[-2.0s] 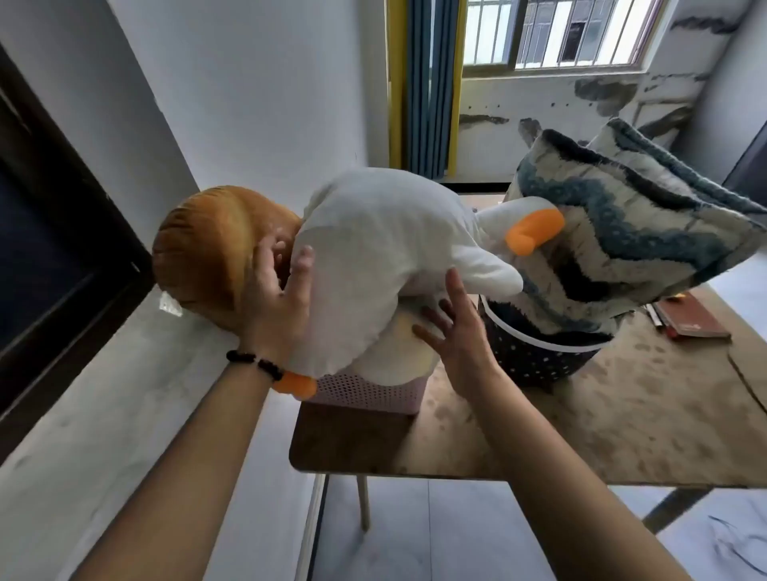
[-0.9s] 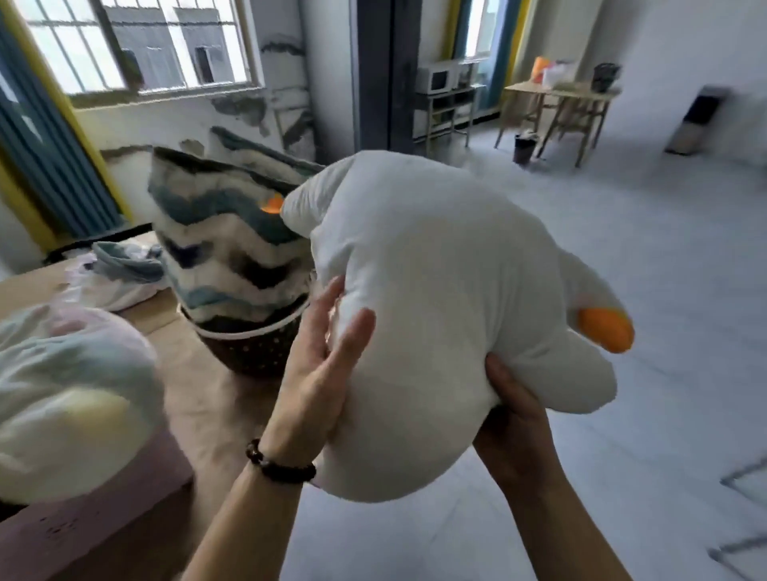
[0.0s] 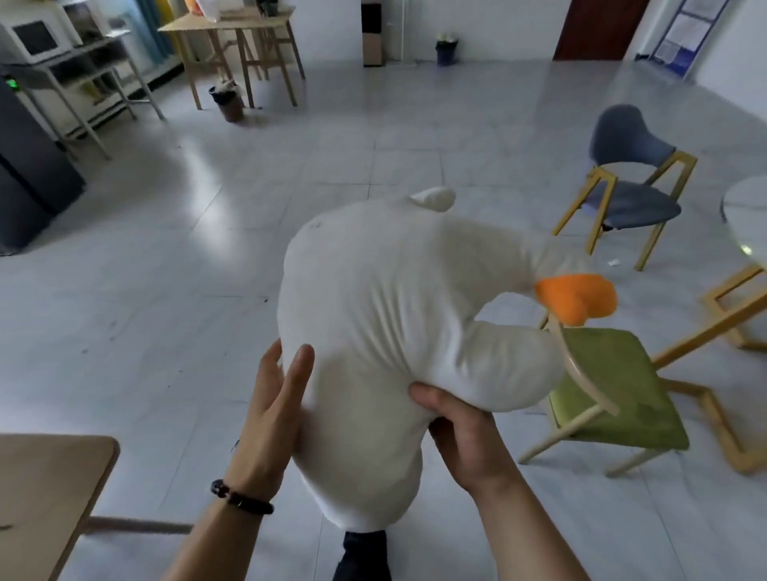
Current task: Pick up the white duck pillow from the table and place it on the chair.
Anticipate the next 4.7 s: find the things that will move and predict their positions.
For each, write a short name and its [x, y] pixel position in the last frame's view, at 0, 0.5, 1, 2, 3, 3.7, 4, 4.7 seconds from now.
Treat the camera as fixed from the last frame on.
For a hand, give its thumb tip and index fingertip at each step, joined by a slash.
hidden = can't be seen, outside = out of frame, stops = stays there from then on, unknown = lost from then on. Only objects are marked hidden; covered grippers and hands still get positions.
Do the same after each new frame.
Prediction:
white duck plush pillow: [389, 329] [507, 148] [566, 72] [692, 109] [629, 155] [624, 162] stops
left hand: [302, 348]/[300, 325] [469, 138]/[468, 147] [538, 65]/[541, 70] [675, 96]/[673, 104] [626, 153]/[628, 147] [638, 150]/[643, 146] [622, 169]/[627, 159] [624, 164]/[631, 159]
right hand: [411, 393]/[408, 352] [514, 168]/[529, 150] [570, 78]/[577, 80] [677, 106]/[697, 121] [610, 179]/[618, 174] [630, 177]/[632, 187] [645, 155]/[651, 163] [609, 188]/[620, 193]

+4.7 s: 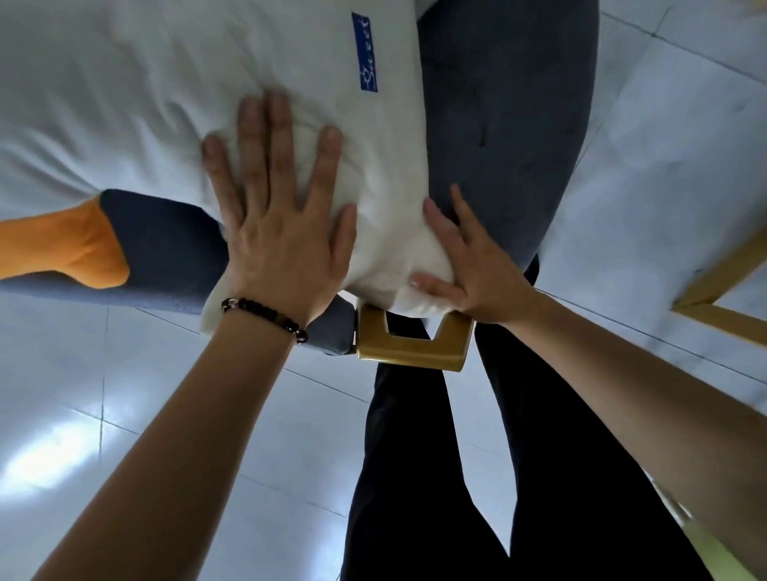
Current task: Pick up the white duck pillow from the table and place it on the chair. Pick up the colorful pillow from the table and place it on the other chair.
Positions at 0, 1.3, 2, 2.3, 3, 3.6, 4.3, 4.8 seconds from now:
white duck plush pillow: [276, 96] [283, 100] [296, 101] stops
left hand: [349, 197]/[322, 120] [361, 273]/[315, 204] unknown
right hand: [412, 274]/[429, 202] [456, 265]/[446, 204] unknown

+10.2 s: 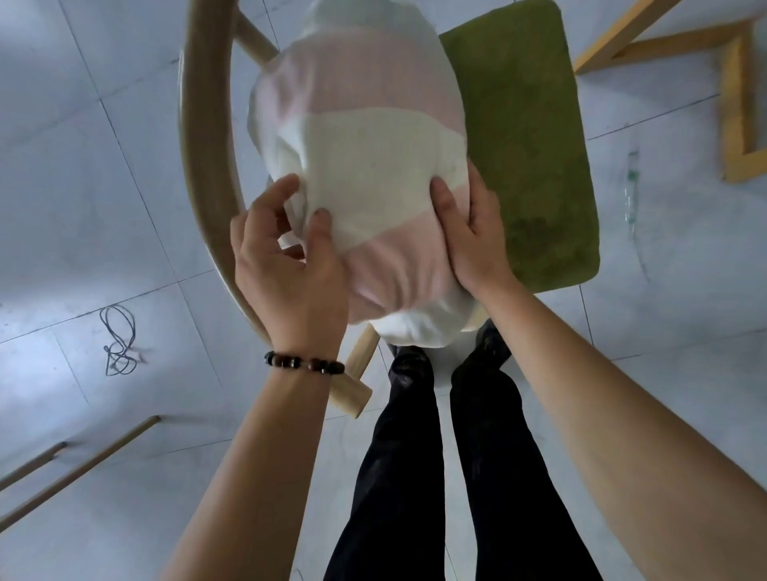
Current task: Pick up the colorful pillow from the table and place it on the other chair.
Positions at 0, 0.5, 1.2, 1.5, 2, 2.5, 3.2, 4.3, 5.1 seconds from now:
pastel multicolored pillow: [366, 174] [356, 181] [356, 187] [346, 194] [351, 192] [350, 184] [342, 185] [355, 219] [355, 219]
left hand: [315, 210]/[288, 176] [349, 160]/[328, 103] [391, 102]/[380, 49] [391, 188]/[381, 121] [389, 159]/[382, 111] [407, 195]/[376, 106] [397, 254]/[353, 157] [340, 303]/[315, 228] unknown
right hand: [437, 176]/[447, 153] [449, 204]/[466, 183] [427, 273]/[454, 228] [409, 226]/[437, 185] [382, 290]/[458, 241] [464, 254]/[490, 221] [357, 31]/[350, 51] [479, 358]/[519, 295] unknown

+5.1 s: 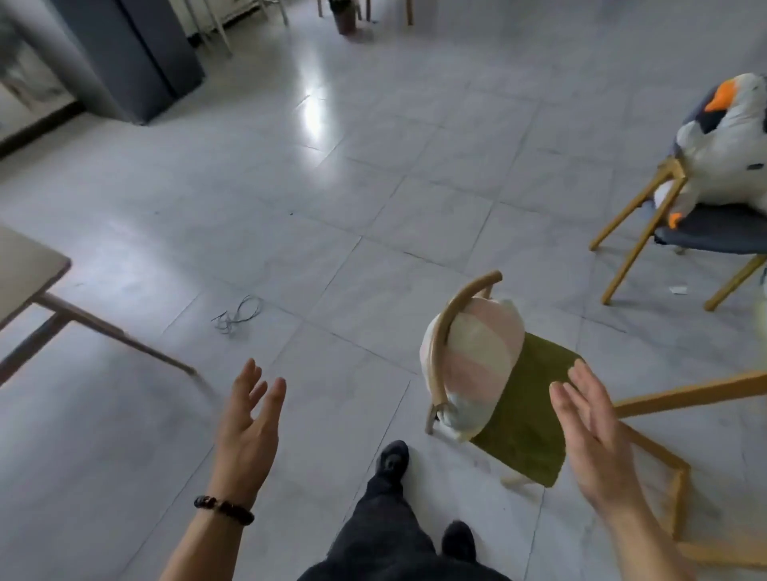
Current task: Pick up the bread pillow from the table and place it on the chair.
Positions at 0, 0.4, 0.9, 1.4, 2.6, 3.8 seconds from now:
left hand: [280, 383]/[254, 357] outside outside outside unknown
right hand: [554, 385]/[571, 354] [236, 466]/[264, 401] outside outside outside unknown

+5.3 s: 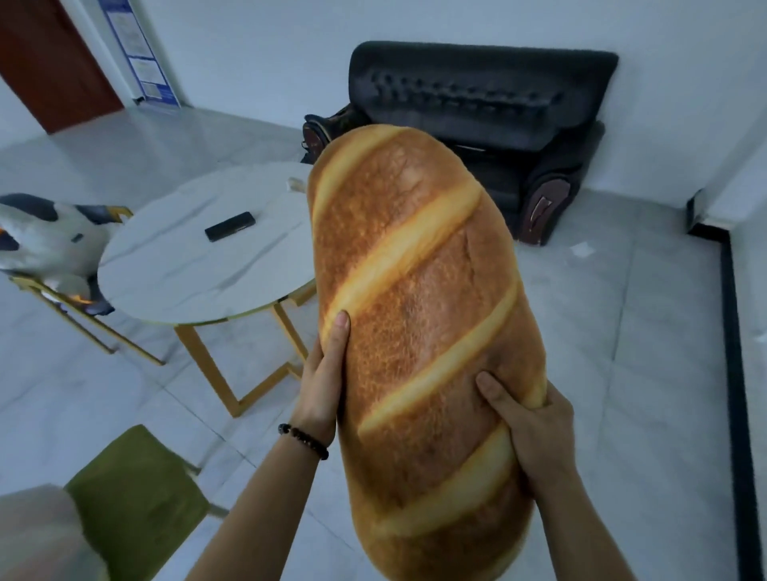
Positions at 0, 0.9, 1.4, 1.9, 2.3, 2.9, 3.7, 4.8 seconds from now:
bread loaf pillow: [425, 353] [406, 106] [422, 173] [429, 186] [434, 186] [435, 172] [425, 183] [414, 190]
left hand: [347, 316]/[351, 312] [387, 143]/[383, 169] [413, 202]/[406, 215] [423, 220]/[404, 228] [426, 220]/[420, 226] [440, 205]/[411, 211] [435, 210]/[418, 217] [445, 216]/[411, 233]
right hand: [482, 385]/[494, 370] [418, 131]/[432, 143] [430, 201]/[432, 204] [451, 180]/[458, 172] [460, 183]/[466, 173] [460, 187]/[465, 174] [461, 185]/[466, 173] [401, 201]/[399, 192]

